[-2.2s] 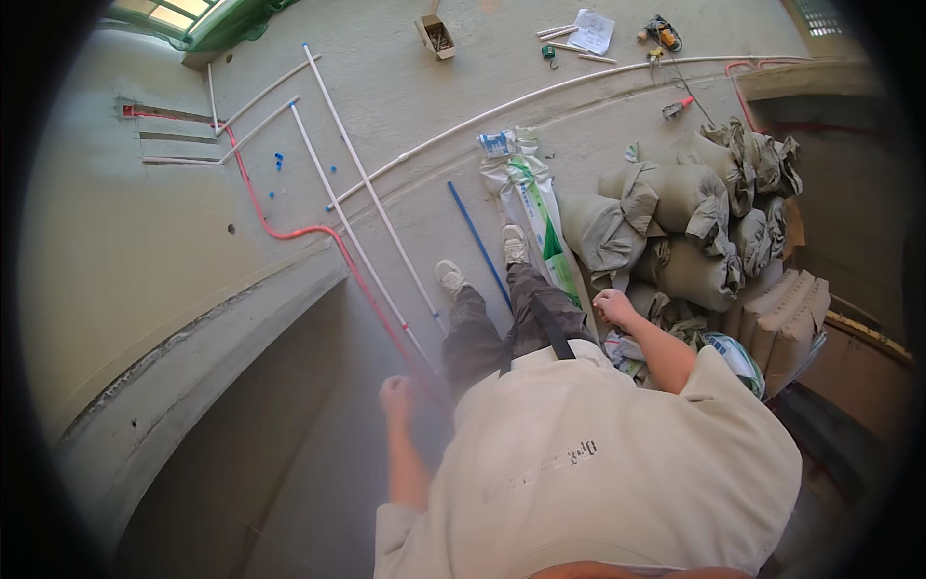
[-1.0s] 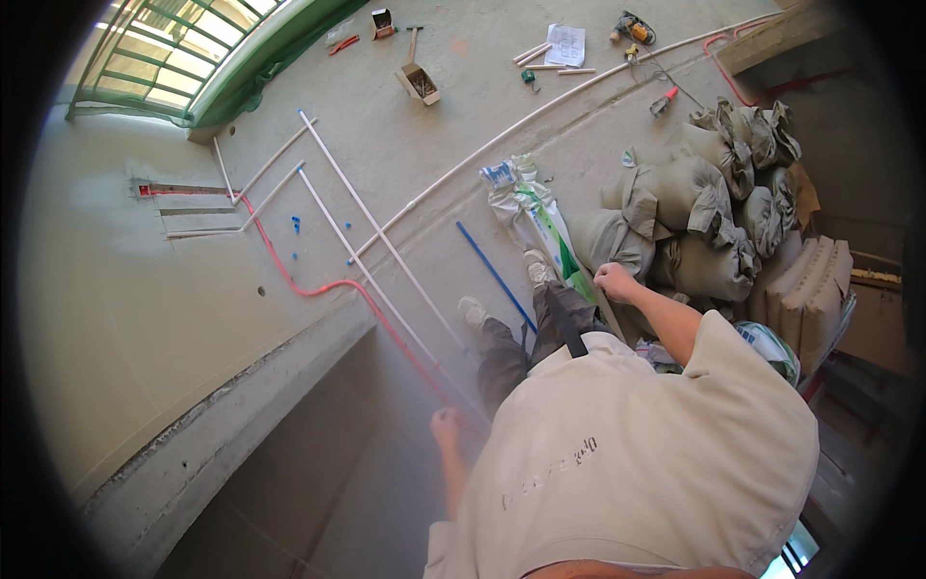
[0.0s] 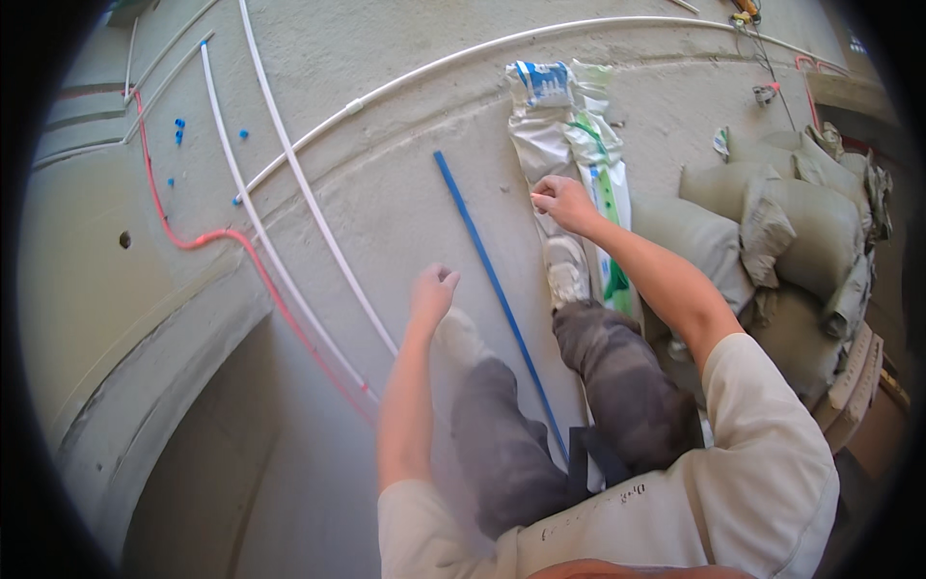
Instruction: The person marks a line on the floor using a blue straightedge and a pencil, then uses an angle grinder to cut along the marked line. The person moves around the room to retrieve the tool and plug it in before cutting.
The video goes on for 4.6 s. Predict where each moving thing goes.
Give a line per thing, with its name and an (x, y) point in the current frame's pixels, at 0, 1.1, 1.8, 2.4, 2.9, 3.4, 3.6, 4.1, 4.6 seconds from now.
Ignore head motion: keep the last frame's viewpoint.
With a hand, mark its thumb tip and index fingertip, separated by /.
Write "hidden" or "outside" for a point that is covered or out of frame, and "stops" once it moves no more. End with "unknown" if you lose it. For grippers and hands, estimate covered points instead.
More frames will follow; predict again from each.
small orange chalk piece: (535, 195) (491, 112) (492, 137) (490, 108) (492, 105) (492, 167) (496, 98) (493, 182) (497, 240)
left hand: (454, 275)/(446, 276) (471, 217)/(460, 188) (465, 216)/(464, 197) stops
right hand: (534, 200)/(537, 202) (491, 114)/(494, 112) (489, 140)/(496, 139) (489, 108)/(495, 110) (493, 107)/(498, 107) (491, 170)/(498, 170) (492, 99)/(501, 101) (496, 183)/(499, 181) (500, 235)/(497, 229)

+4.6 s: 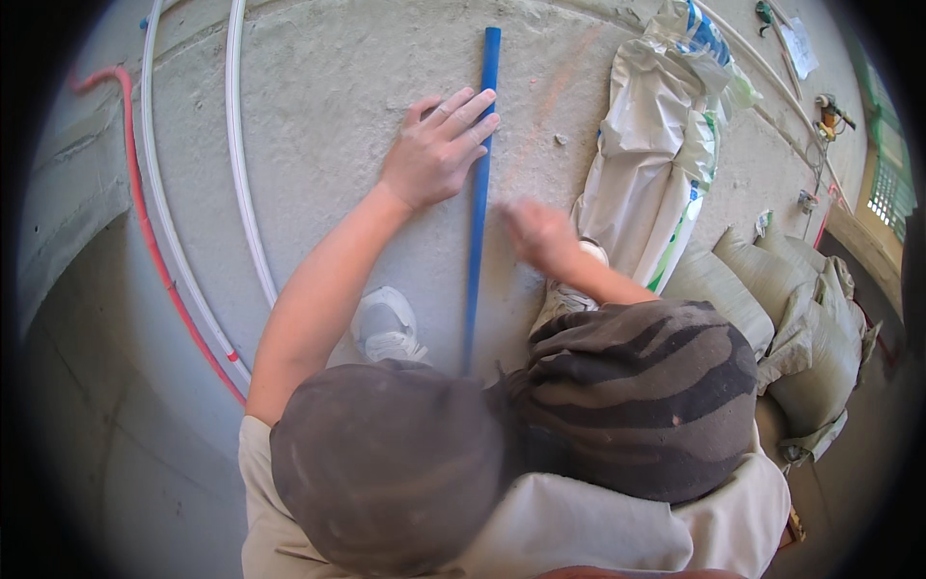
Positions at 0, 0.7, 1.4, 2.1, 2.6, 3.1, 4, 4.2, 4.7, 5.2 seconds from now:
small orange chalk piece: (501, 208) (535, 141) (483, 278) (587, 27) (493, 230) (573, 64) (517, 176) (598, 31) (600, 31) (620, 36)
left hand: (477, 150)/(493, 122) (476, 148)/(493, 121) (476, 147)/(494, 119) (470, 150)/(488, 121) (473, 148)/(492, 119) (469, 151)/(487, 120) (471, 150)/(487, 119) (464, 154)/(481, 124) stops
right hand: (507, 204)/(507, 193) (540, 164)/(538, 150) (498, 298)/(486, 282) (593, 29)/(591, 35) (507, 247)/(496, 226) (571, 71)/(574, 70) (520, 193)/(516, 181) (595, 42)/(597, 45) (601, 30)/(600, 33) (621, 38)/(623, 42)

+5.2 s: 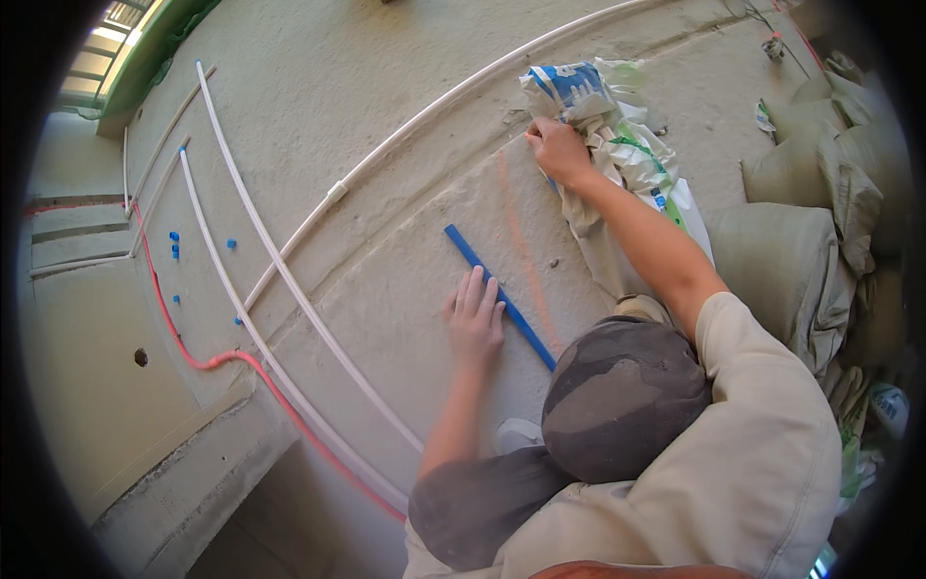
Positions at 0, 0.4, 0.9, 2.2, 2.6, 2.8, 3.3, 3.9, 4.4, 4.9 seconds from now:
small orange chalk piece: (527, 135) (513, 146) (509, 146) (513, 167) (514, 145) (525, 208) (537, 229) (516, 142) (546, 271) (541, 250)
right hand: (528, 137)/(533, 136) (514, 148)/(519, 147) (512, 147)/(514, 145) (516, 172)/(519, 169) (515, 144)/(517, 142) (532, 212)/(532, 208) (543, 234)/(542, 231) (512, 141)/(519, 140) (556, 277)/(546, 275) (554, 257)/(545, 251)

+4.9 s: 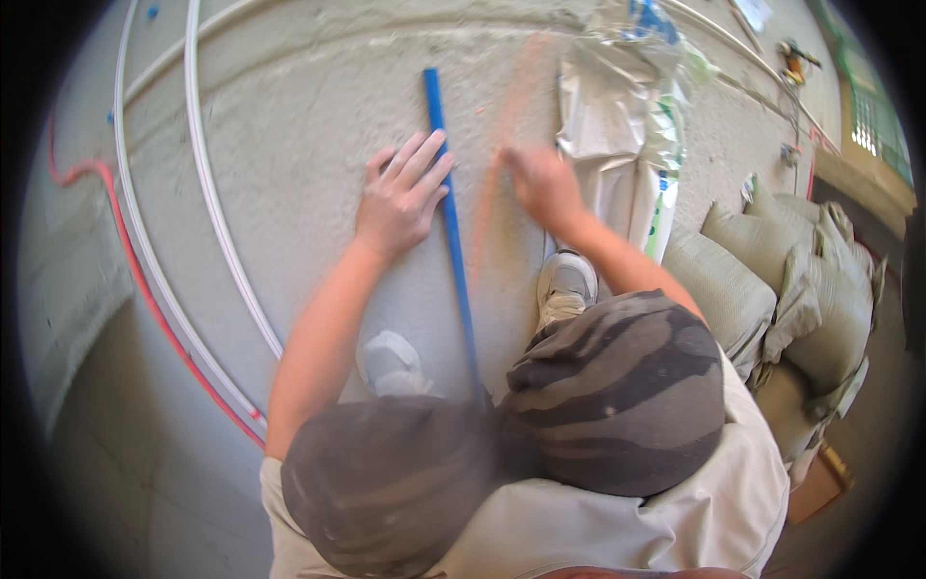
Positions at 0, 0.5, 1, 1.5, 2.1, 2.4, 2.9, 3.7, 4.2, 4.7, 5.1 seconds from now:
small orange chalk piece: (503, 153) (539, 45) (523, 54) (625, 366) hidden hidden hidden hidden hidden hidden hidden
left hand: (437, 191)/(447, 159) (435, 192)/(444, 163) (428, 197)/(435, 166) (383, 269)/(361, 233) outside outside outside unknown
right hand: (514, 169)/(508, 157) (544, 42)/(549, 44) (523, 64)/(522, 60) (629, 369)/(632, 367) outside outside outside outside outside outside outside

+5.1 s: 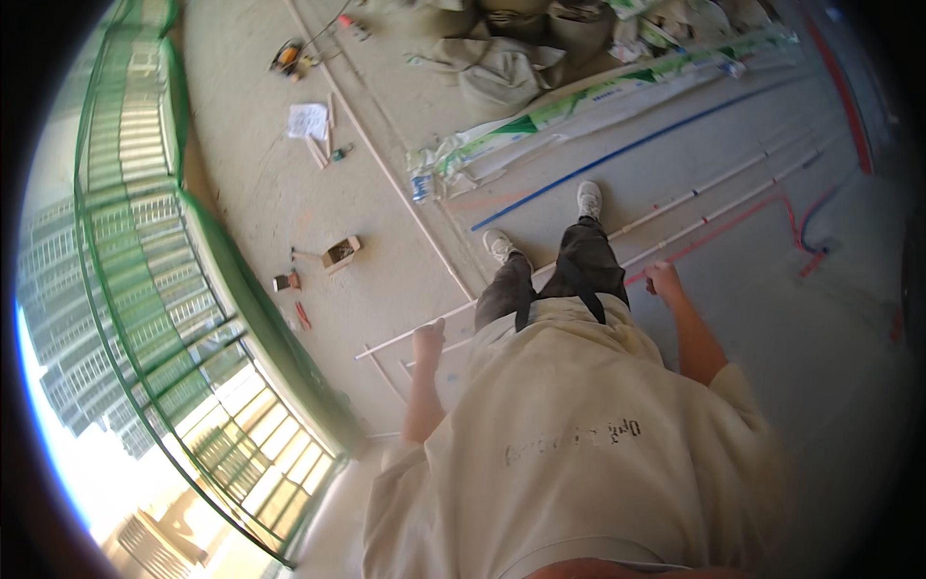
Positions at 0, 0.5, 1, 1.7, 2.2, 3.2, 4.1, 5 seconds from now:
left hand: (442, 321)/(440, 339) (421, 313)/(426, 321) (450, 340)/(449, 352) (483, 255)/(495, 267) (437, 285)/(445, 283) (324, 296)/(325, 296) (317, 286)/(318, 288) (321, 310)/(326, 309)
right hand: (645, 269)/(647, 275) (649, 278)/(648, 285) (640, 255)/(645, 263) (552, 238)/(541, 230) (471, 245)/(464, 239) (152, 315)/(161, 335) (161, 349)/(167, 360) (163, 329)/(172, 328)

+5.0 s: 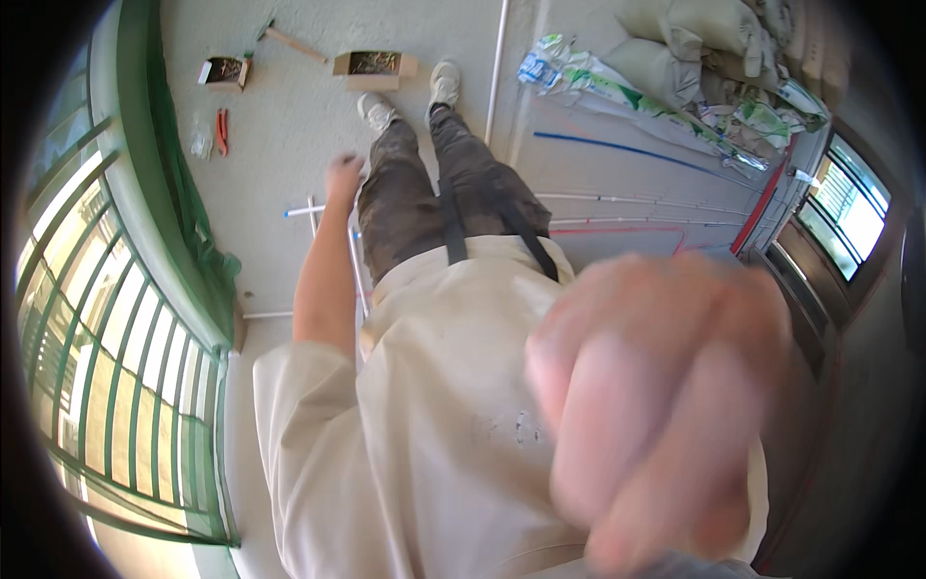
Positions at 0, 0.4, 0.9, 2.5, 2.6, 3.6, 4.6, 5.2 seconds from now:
left hand: (362, 151)/(359, 149) (307, 248)/(309, 248) (288, 183)/(291, 182) outside outside outside (705, 172)/(707, 171) (758, 190)/(757, 188)
right hand: (706, 395)/(629, 335) (634, 168)/(606, 168) (562, 96)/(555, 102) (477, 88)/(471, 91) (475, 93)/(468, 95) (428, 174)/(428, 168) (643, 276)/(643, 272) (699, 271)/(699, 272)

